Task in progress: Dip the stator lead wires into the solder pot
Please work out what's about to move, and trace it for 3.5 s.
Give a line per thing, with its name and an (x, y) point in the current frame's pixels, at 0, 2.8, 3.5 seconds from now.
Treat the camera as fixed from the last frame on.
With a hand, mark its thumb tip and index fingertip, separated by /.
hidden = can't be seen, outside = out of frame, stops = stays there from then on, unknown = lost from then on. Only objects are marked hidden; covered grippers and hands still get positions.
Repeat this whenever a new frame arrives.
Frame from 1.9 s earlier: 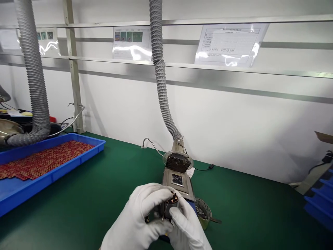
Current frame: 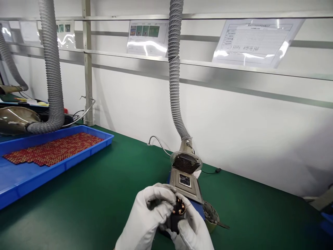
left hand: (168, 195)/(166, 197) (172, 198)/(170, 187) (167, 192)/(165, 181)
right hand: (182, 216)/(172, 193) (169, 219)/(177, 204) (168, 219)/(178, 204)

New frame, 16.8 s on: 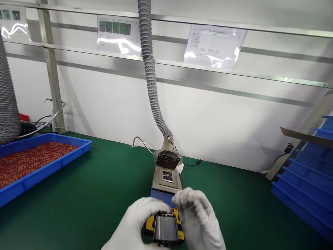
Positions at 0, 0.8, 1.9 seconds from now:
copper-wound motor stator: (166, 228) (156, 211) (149, 209)
left hand: (169, 243)/(168, 210) (150, 212)/(154, 195) (147, 209)/(145, 187)
right hand: (195, 198)/(190, 202) (163, 212)/(153, 192) (155, 216)/(150, 193)

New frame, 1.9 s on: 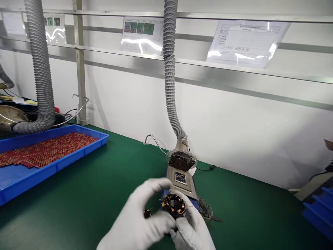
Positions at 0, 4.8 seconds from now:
copper-wound motor stator: (173, 208) (188, 166)
right hand: (181, 216)/(171, 192) (181, 163)/(183, 165)

